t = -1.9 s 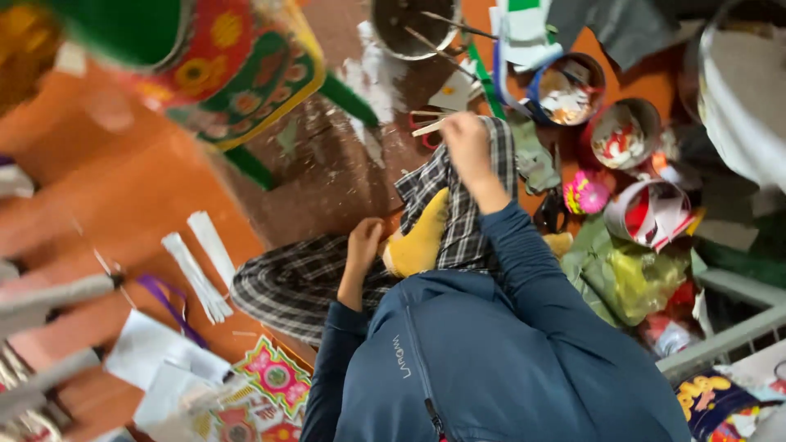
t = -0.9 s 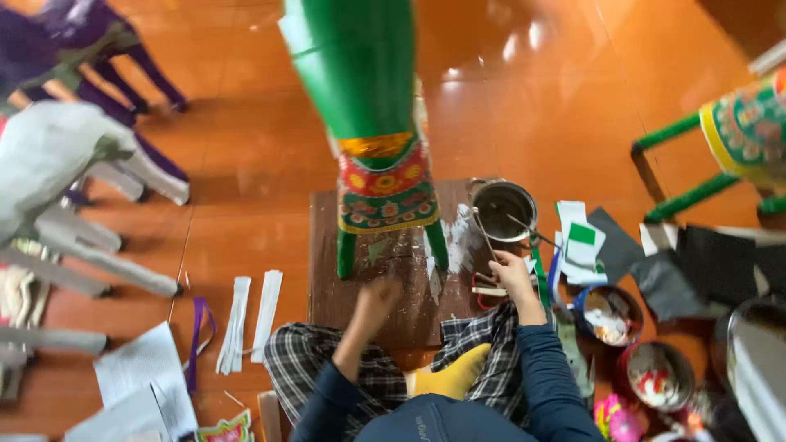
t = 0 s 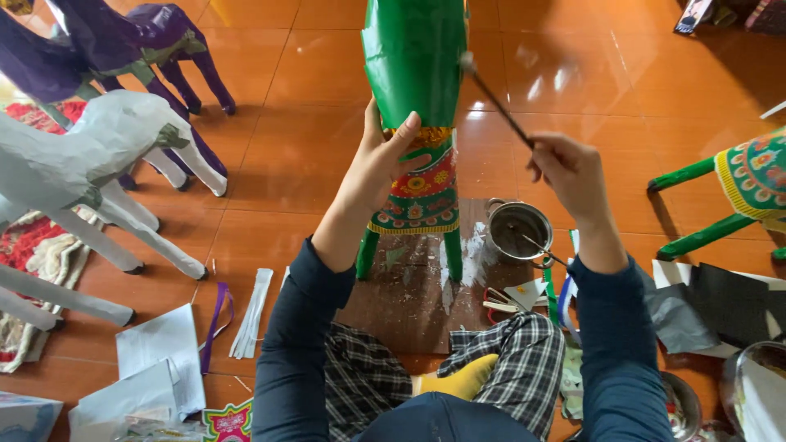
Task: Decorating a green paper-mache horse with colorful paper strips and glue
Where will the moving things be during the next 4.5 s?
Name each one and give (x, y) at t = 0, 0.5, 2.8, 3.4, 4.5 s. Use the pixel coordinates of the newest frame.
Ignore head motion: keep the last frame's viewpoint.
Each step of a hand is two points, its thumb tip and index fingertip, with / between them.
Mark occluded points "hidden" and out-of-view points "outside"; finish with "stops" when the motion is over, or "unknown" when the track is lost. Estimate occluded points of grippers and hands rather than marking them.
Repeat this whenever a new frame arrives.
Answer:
green paper-mache horse: (415, 141) (413, 146) (445, 160) (442, 169) (419, 153)
glue brush stick: (501, 108) (494, 87) hidden (520, 255) (498, 199)
left hand: (415, 113)/(382, 82) (421, 121)/(400, 88) (437, 148)/(430, 115) (396, 152)/(398, 131) (374, 115)/(410, 99)
right hand: (536, 149)/(526, 137) (518, 141)/(507, 133) unknown

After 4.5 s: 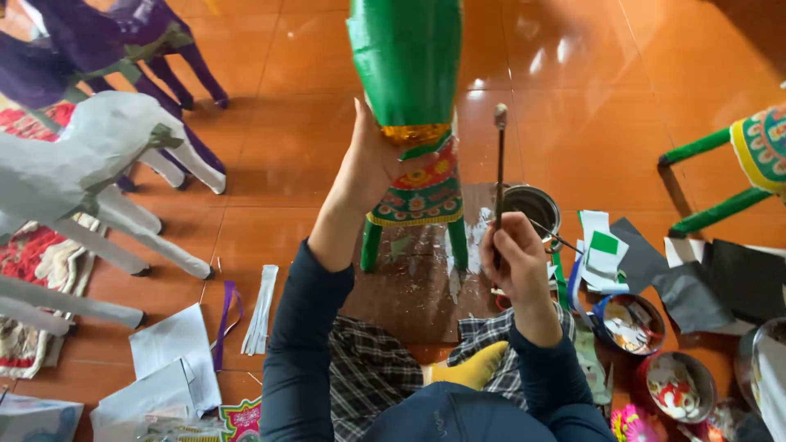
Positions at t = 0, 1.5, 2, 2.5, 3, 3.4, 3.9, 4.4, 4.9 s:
green paper-mache horse: (413, 138) (412, 135) (415, 139) (410, 137) (416, 141) (419, 140) (420, 139) (418, 142) (428, 160)
glue brush stick: (500, 178) (454, 185) (401, 179) (504, 142) (567, 12) (505, 79) hidden hidden hidden
left hand: (360, 101)/(397, 80) (339, 99)/(392, 83) (344, 99)/(395, 87) (341, 92)/(393, 79) (423, 140)/(388, 80) (422, 138)/(391, 78) (423, 135)/(399, 79) (420, 136)/(395, 80) (400, 186)/(379, 135)
right hand: (498, 227)/(494, 221) (453, 233)/(450, 228) (421, 242)/(418, 236) (495, 194)/(482, 194) (587, 22)/(577, 23) (557, 62)/(550, 57) (558, 46)/(559, 54) (556, 33)/(563, 59) (544, 230)/(547, 232)

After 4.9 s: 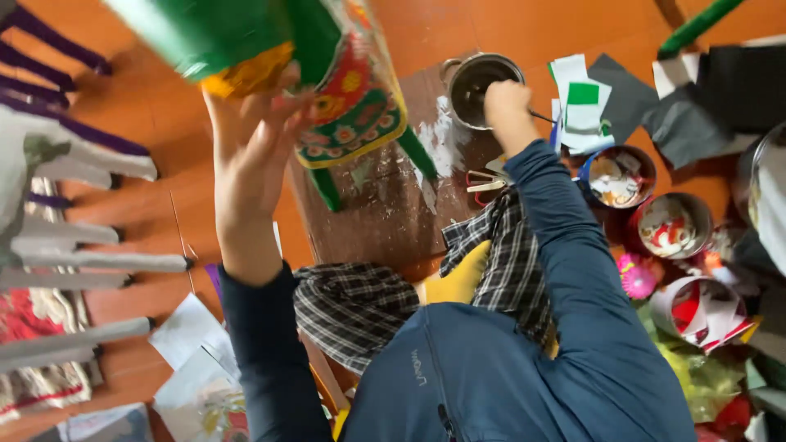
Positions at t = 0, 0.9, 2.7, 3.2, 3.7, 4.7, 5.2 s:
green paper-mache horse: (313, 74) (326, 55) (353, 39) (345, 39) (336, 67) (292, 47) (292, 47)
glue brush stick: hidden (377, 17) hidden hidden hidden (478, 124) (478, 124)
left hand: (274, 128)/(228, 63) (359, 223)/(349, 218) (367, 202)/(349, 176) (360, 200)/(343, 175) (355, 208)/(330, 184) (415, 265)/(408, 265) (414, 263)/(407, 263)
right hand: (499, 101)/(502, 101) (430, 71)/(415, 59) unknown

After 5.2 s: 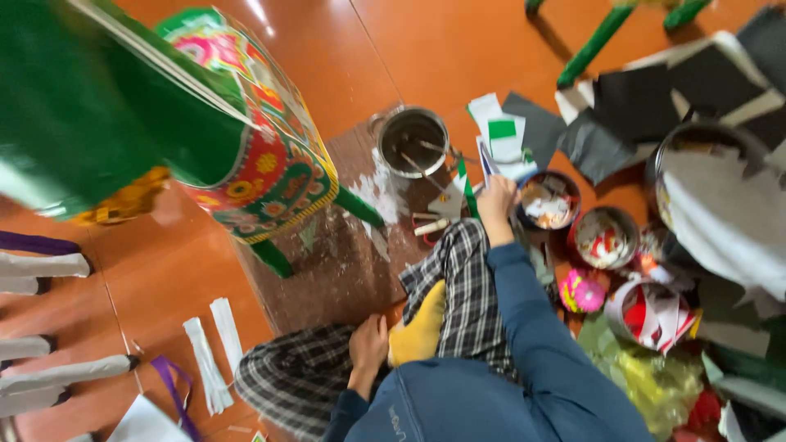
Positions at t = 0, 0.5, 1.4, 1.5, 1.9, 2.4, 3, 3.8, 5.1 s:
blue-purple serrated paper strip: (485, 169) (407, 266) (279, 191) (239, 174) (168, 117) (200, 98) (210, 102) (215, 118) (251, 83)
left hand: (386, 317)/(379, 317) (398, 300)/(393, 271) (119, 322)/(112, 316) (43, 314)/(32, 308) outside (12, 191)/(4, 184) (125, 83)/(128, 89) (138, 61)/(139, 53) (144, 42)/(156, 41)
right hand: (482, 187)/(485, 179) (395, 314)/(385, 311) (472, 42)/(481, 35) (472, 7)/(477, 9) outside (383, 3)/(393, 2) (247, 22)/(256, 28) (216, 16)/(231, 32) (227, 15)/(226, 7)

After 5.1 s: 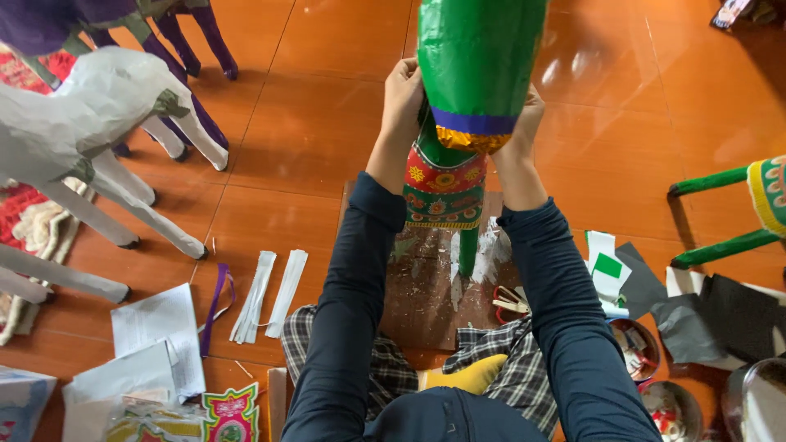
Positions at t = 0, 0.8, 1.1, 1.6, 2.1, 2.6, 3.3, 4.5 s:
blue-purple serrated paper strip: (473, 123) (458, 124) (457, 116) stops
white paper tassel: hidden hidden hidden hidden hidden (295, 249) (383, 265) (420, 299)
left hand: (428, 61)/(430, 63) (401, 103)/(412, 83) (397, 71)/(431, 67) (245, 260)/(242, 256) (295, 257)/(295, 253) (304, 247)/(299, 248) (387, 268)/(384, 257) (420, 294)/(416, 284)
right hand: (496, 74)/(498, 69) (505, 96)/(488, 66) (530, 97)/(491, 75) (523, 297)/(522, 297) (523, 317)/(527, 326) (524, 312)/(529, 321) (446, 306)/(445, 299) (506, 225)/(499, 223)

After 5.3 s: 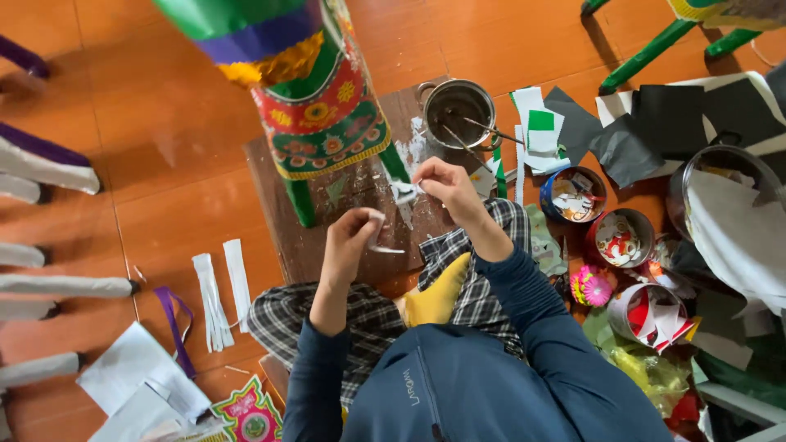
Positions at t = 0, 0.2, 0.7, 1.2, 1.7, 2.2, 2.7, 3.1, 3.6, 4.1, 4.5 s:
white paper tassel: (377, 232) (384, 231) (382, 234) (375, 234) (373, 239) (362, 229) (219, 123) (202, 76) (257, 117) (253, 125) (250, 111)
white paper tassel: hidden hidden hidden hidden (386, 186) (386, 167) (361, 91) (315, 55) (291, 23) (317, 78) (319, 78)
left hand: (383, 223)/(383, 215) (385, 226)/(385, 219) (380, 228)/(380, 217) (372, 222)/(371, 209) (373, 225)/(372, 210) (360, 212)/(359, 195) (189, 82)/(167, 53) (197, 59)/(160, 13) (196, 73)/(158, 14) (174, 89)/(159, 11) (182, 88)/(151, 21)
right hand: (423, 189)/(414, 183) (412, 204)/(405, 198) (402, 206)/(395, 201) (391, 207)/(378, 210) (379, 219)/(374, 226) (389, 162)/(380, 166) outside outside (289, 1)/outside outside (309, 18)/outside

